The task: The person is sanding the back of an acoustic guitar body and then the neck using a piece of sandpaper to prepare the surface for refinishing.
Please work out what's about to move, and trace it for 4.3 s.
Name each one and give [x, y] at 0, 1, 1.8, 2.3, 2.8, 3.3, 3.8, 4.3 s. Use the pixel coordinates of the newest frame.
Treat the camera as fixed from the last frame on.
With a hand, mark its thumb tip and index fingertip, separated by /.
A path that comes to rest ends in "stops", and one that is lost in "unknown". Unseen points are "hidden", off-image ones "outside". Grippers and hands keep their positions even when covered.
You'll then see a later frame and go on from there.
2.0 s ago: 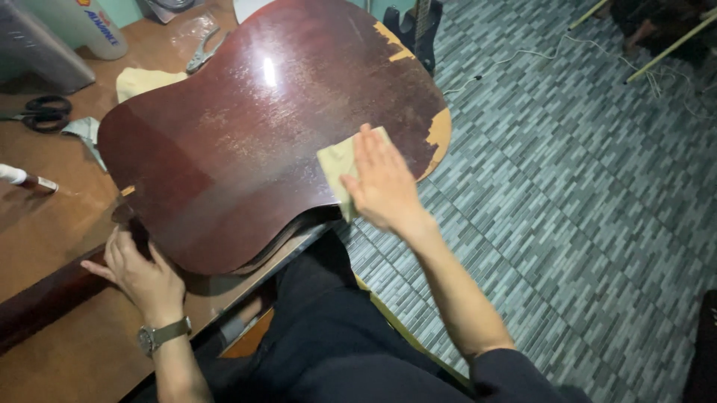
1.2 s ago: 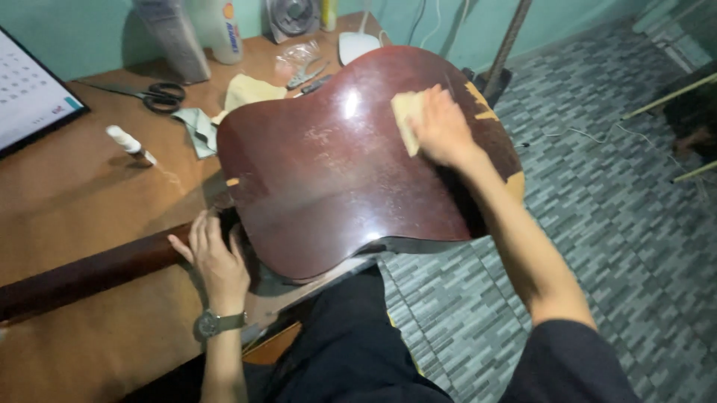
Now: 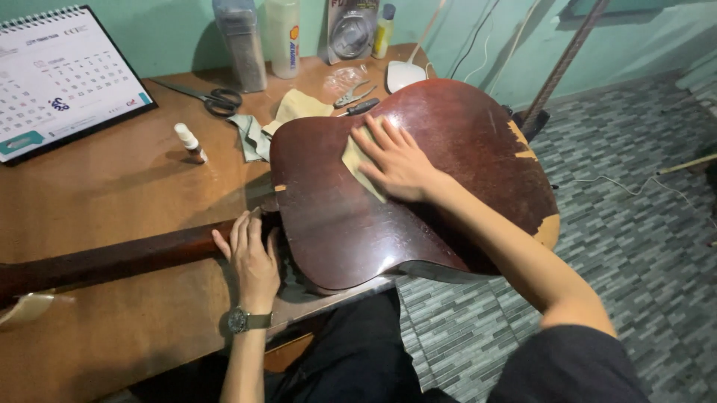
pale yellow folded sandpaper: [365, 160] [413, 145] [378, 187] [386, 222] [318, 209] [454, 158] [339, 194] [383, 234]
right hand: [359, 169]/[351, 132] [402, 147]/[413, 115] [373, 192]/[372, 152] [388, 227]/[381, 188] [314, 224]/[314, 174] [442, 157]/[461, 132] [331, 204]/[343, 160] [375, 242]/[388, 199]

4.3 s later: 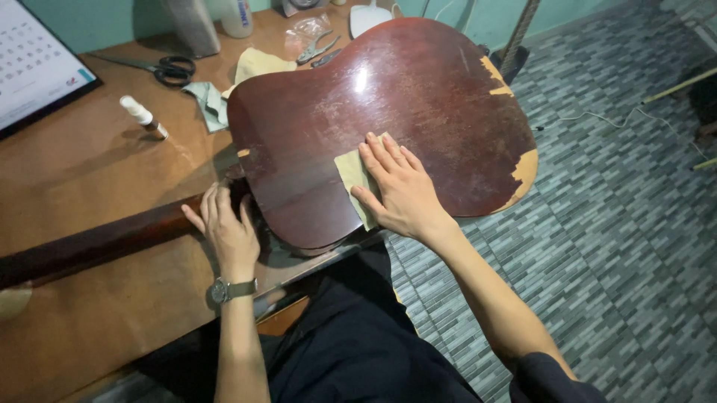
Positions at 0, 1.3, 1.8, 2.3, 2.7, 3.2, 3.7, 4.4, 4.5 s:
pale yellow folded sandpaper: [360, 182] [396, 60] [467, 158] [458, 103] [319, 110] [347, 168] [376, 60] [404, 135] [415, 155]
left hand: [248, 198]/[230, 188] [242, 198]/[221, 176] [409, 142]/[370, 98] [396, 180]/[376, 136] [364, 229]/[322, 189] [359, 235]/[309, 200] stops
right hand: [351, 192]/[361, 146] [375, 64]/[389, 40] [449, 173]/[466, 135] [444, 105]/[466, 79] [300, 128]/[314, 84] [344, 194]/[344, 146] [362, 66]/[379, 38] [397, 156]/[402, 112] [406, 179]/[410, 133]

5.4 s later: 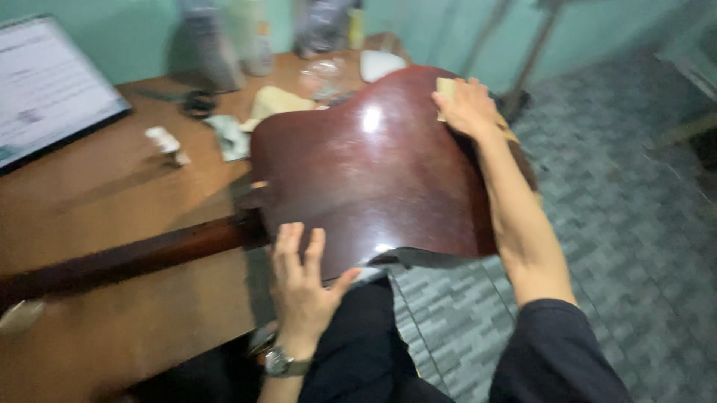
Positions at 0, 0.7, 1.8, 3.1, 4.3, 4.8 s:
pale yellow folded sandpaper: [448, 96] hidden [156, 255] [82, 269] [144, 260] [193, 242]
left hand: [358, 270]/[320, 232] [100, 260]/[89, 275] [44, 274]/[51, 270] [15, 314]/[31, 288] [84, 306]/[66, 279] [126, 291]/[115, 266]
right hand: [434, 94]/[453, 88] [220, 225]/[209, 179] [162, 278]/[159, 235] [4, 300]/[21, 273] [112, 291]/[86, 263] [202, 266]/[182, 228]

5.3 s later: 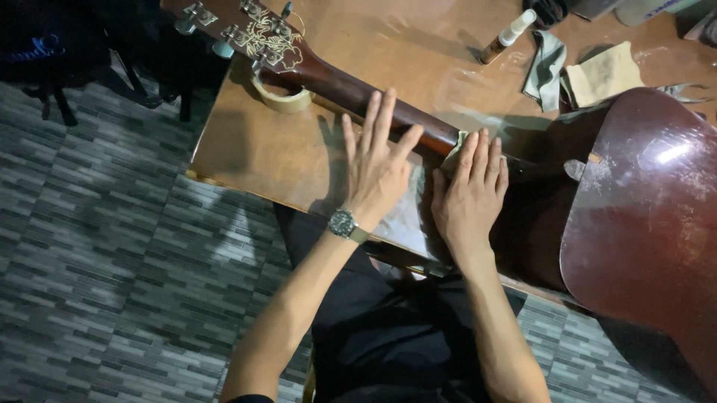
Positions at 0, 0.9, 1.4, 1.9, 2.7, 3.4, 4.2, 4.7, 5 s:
pale yellow folded sandpaper: [462, 151] [434, 129] [435, 137] [486, 170] stops
left hand: [398, 149]/[420, 129] [346, 144]/[360, 85] [358, 144]/[370, 89] [444, 166]/[467, 142] [458, 171]/[481, 149] [424, 140]/[422, 111] [400, 115]/[394, 94] [360, 120]/[310, 70] [369, 124]/[316, 76]
right hand: [436, 174]/[475, 133] [407, 144]/[419, 100] [400, 145]/[416, 105] [471, 201]/[495, 163] stops

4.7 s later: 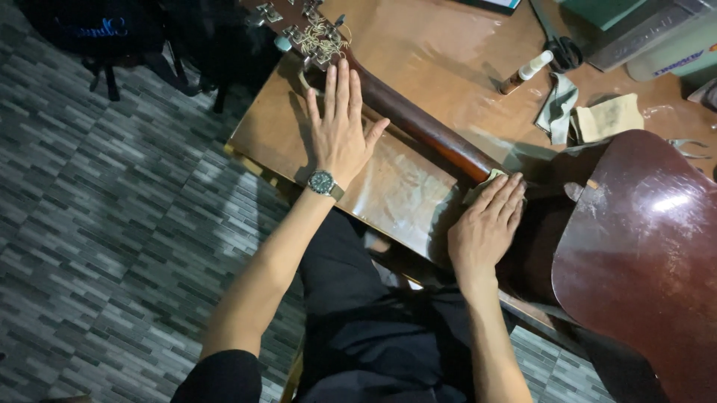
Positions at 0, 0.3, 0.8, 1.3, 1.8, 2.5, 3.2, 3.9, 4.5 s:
pale yellow folded sandpaper: [494, 180] [496, 179] [496, 178] [496, 179] [497, 180] [481, 170] stops
left hand: [390, 119]/[354, 70] [397, 123]/[359, 76] [424, 151]/[392, 103] [475, 205]/[460, 151] [431, 164]/[446, 135] [410, 159]/[422, 124] [420, 165]/[438, 141] [423, 171]/[441, 143] [435, 169]/[449, 137]
right hand: [481, 210]/[505, 176] [480, 212]/[506, 177] [479, 215]/[505, 178] [476, 213]/[506, 178] [479, 216]/[506, 179] [450, 185]/[465, 146] [476, 191]/[503, 154] [469, 193]/[502, 153] [468, 191]/[503, 154]

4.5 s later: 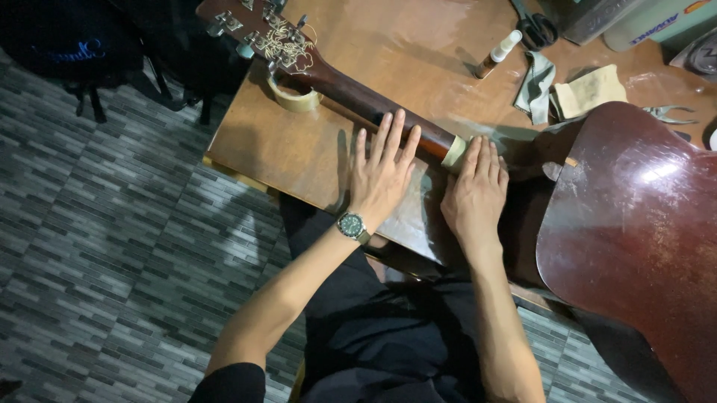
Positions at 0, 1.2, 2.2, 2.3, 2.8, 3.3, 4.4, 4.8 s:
pale yellow folded sandpaper: [459, 154] [448, 143] outside outside [206, 12] outside [215, 24] outside
left hand: [413, 160]/[421, 128] [407, 145]/[400, 105] [331, 108]/[333, 118] [340, 107]/[335, 107] [352, 105]/[343, 110] [347, 107]/[340, 116] [354, 106]/[344, 107] [350, 106]/[341, 106]
right hand: [449, 179]/[479, 139] [438, 154]/[454, 126] outside [221, 13]/outside outside/[205, 5] outside [243, 54]/[243, 54] [264, 3]/outside

